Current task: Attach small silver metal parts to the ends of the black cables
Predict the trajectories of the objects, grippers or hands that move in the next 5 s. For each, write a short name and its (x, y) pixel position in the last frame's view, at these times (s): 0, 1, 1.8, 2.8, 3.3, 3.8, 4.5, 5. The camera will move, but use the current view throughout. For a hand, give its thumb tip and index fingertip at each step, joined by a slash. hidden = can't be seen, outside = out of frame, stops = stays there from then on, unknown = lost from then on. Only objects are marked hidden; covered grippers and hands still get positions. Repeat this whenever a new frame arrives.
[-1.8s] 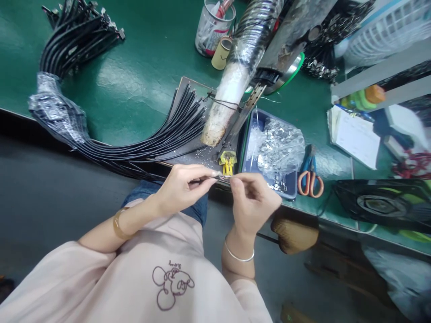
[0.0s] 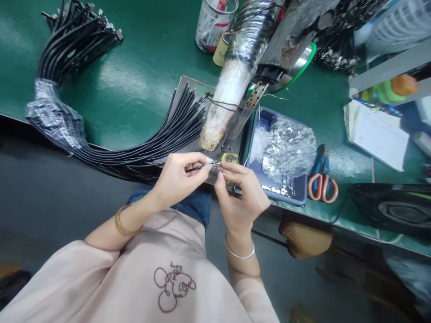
black cable: (195, 169) (194, 169) (196, 170) (187, 193) (197, 149) (186, 170) (190, 180) (195, 179)
small silver metal part: hidden hidden hidden hidden (282, 183) (253, 196) (218, 181) (215, 177)
thin silver solder wire: (253, 136) (252, 138) (253, 137) (298, 151) (287, 136) (256, 158) (236, 151) (240, 151)
left hand: (212, 168)/(211, 172) (207, 168)/(209, 175) (206, 167)/(211, 175) (202, 198)/(201, 197) (187, 151)/(191, 156) (207, 180)/(205, 178) (215, 185)/(206, 191) (209, 178)/(210, 184)
right hand: (219, 173)/(219, 180) (217, 175)/(217, 184) (218, 175)/(217, 185) (302, 197)/(304, 193) (280, 181)/(285, 184) (254, 188)/(261, 197) (227, 181)/(224, 184) (217, 178)/(215, 180)

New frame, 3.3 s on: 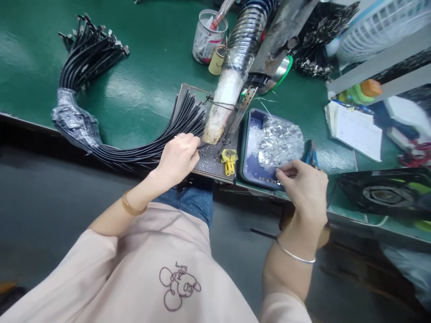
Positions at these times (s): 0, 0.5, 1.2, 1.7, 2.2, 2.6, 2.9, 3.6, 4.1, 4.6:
black cable: (200, 146) (192, 164) (196, 173) (200, 172) (197, 174) (198, 176) (198, 179) (198, 175) (198, 173) (201, 166)
small silver metal part: (277, 175) (252, 183) (222, 171) (218, 168) (219, 170) (219, 173) (218, 181) (219, 174) (221, 172) (220, 170)
thin silver solder wire: (277, 133) (253, 149) (236, 144) (238, 144) (232, 148) (234, 147) (228, 152) (228, 154) (229, 156) (229, 166)
left hand: (191, 149)/(195, 153) (212, 172)/(209, 170) (219, 175)/(211, 181) (213, 170)/(214, 175) (221, 171)/(212, 182) (224, 178)/(212, 186) (222, 185)/(215, 188) (220, 178)/(213, 182) (225, 177)/(218, 179) (218, 172)/(215, 174)
right hand: (276, 174)/(280, 175) (253, 175)/(260, 182) (229, 171)/(227, 173) (220, 170)/(219, 172) (221, 172)/(219, 171) (221, 174)/(217, 175) (218, 177)/(216, 182) (220, 177)/(219, 173) (240, 170)/(236, 172) (225, 177)/(227, 177)

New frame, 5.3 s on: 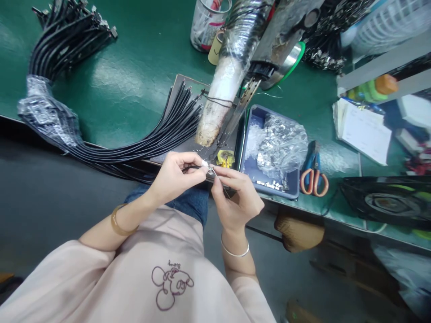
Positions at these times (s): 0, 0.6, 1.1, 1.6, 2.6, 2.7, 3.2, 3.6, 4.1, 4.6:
black cable: (191, 167) (195, 158) (195, 158) (195, 158) (193, 161) (194, 160) (193, 162) (190, 172) (190, 166) (192, 163)
small silver metal part: (210, 169) (213, 159) (213, 160) (213, 161) (212, 162) (212, 162) (212, 164) (212, 170) (212, 163) (211, 159)
thin silver solder wire: (218, 177) (218, 168) (217, 169) (216, 167) (216, 167) (216, 167) (232, 144) (226, 150) (234, 143) (234, 142)
left hand: (207, 171)/(205, 177) (210, 162)/(211, 163) (209, 162)/(210, 163) (210, 163)/(211, 167) (209, 164)/(208, 169) (210, 164)/(209, 169) (209, 167)/(209, 172) (213, 175)/(207, 181) (213, 167)/(207, 171) (209, 164)/(206, 165)
right hand: (214, 176)/(214, 180) (215, 170)/(215, 175) (215, 170)/(213, 178) (216, 168)/(214, 172) (216, 167)/(214, 172) (216, 167)/(214, 171) (216, 169)/(214, 174) (215, 173)/(214, 177) (216, 169)/(213, 175) (213, 167)/(212, 170)

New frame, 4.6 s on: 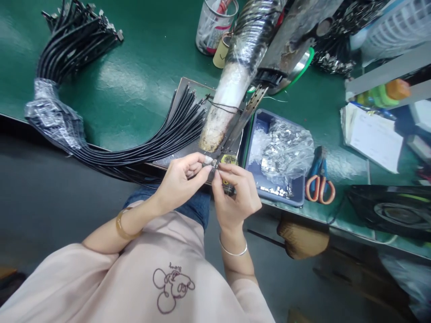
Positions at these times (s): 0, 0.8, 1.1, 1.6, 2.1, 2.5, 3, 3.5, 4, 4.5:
black cable: hidden hidden hidden (168, 189) (183, 187) (191, 180) (197, 186) (197, 187) (194, 189) (189, 178)
thin silver solder wire: (238, 148) (237, 148) (240, 150) (265, 131) (260, 120) (253, 142) (240, 152) (239, 151) (243, 153) (239, 169)
left hand: (212, 169)/(209, 170) (212, 168)/(209, 171) (219, 178)/(211, 178) (197, 223)/(192, 238) (204, 187)/(191, 187) (211, 184)/(200, 189) (207, 185)/(204, 196) (208, 187)/(205, 197) (211, 192)/(209, 200) (213, 182)/(210, 186)
right hand: (217, 172)/(215, 176) (216, 171)/(216, 176) (220, 182)/(220, 187) (270, 180)/(264, 188) (255, 178)/(258, 182) (256, 191)/(258, 194) (225, 181)/(216, 189) (223, 182)/(217, 191) (224, 184)/(221, 192) (249, 188)/(252, 191)

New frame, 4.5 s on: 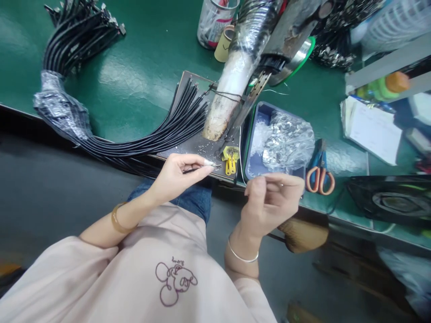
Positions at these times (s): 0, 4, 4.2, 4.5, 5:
black cable: (193, 167) (209, 202) (199, 165) (198, 162) (198, 166)
small silver metal part: hidden (271, 176) (279, 173) (237, 173) (221, 167)
thin silver solder wire: (242, 157) (272, 120) (271, 118) (238, 147) (237, 142)
left hand: (217, 171)/(214, 174) (216, 203)/(212, 207) (220, 175)/(213, 177) (220, 169)/(213, 166) (222, 172)/(216, 176)
right hand: (252, 175)/(255, 178) (275, 166)/(279, 173) (281, 167)/(286, 176) (244, 171)/(250, 180) (224, 169)/(221, 170)

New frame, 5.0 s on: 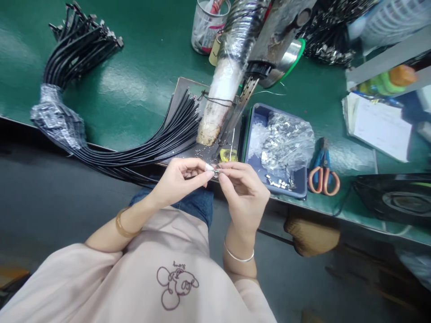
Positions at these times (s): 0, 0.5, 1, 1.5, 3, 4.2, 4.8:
black cable: (194, 171) (201, 180) (191, 172) (191, 166) (191, 167) (194, 160) (194, 160)
small silver metal part: (217, 171) (220, 178) (211, 175) (212, 167) (213, 166) (215, 159) (214, 159)
thin silver solder wire: (232, 146) (232, 146) (229, 151) (221, 155) (220, 158) (218, 164) (219, 165)
left hand: (218, 177)/(212, 180) (217, 179)/(216, 186) (211, 177)/(204, 182) (210, 170)/(207, 177) (213, 170)/(211, 174) (212, 162)/(213, 165) (211, 163)/(214, 167)
right hand: (220, 173)/(216, 175) (223, 178)/(222, 181) (231, 175)/(229, 175) (220, 176)/(221, 177) (219, 175)/(219, 178) (219, 168)/(218, 173) (219, 168)/(218, 175)

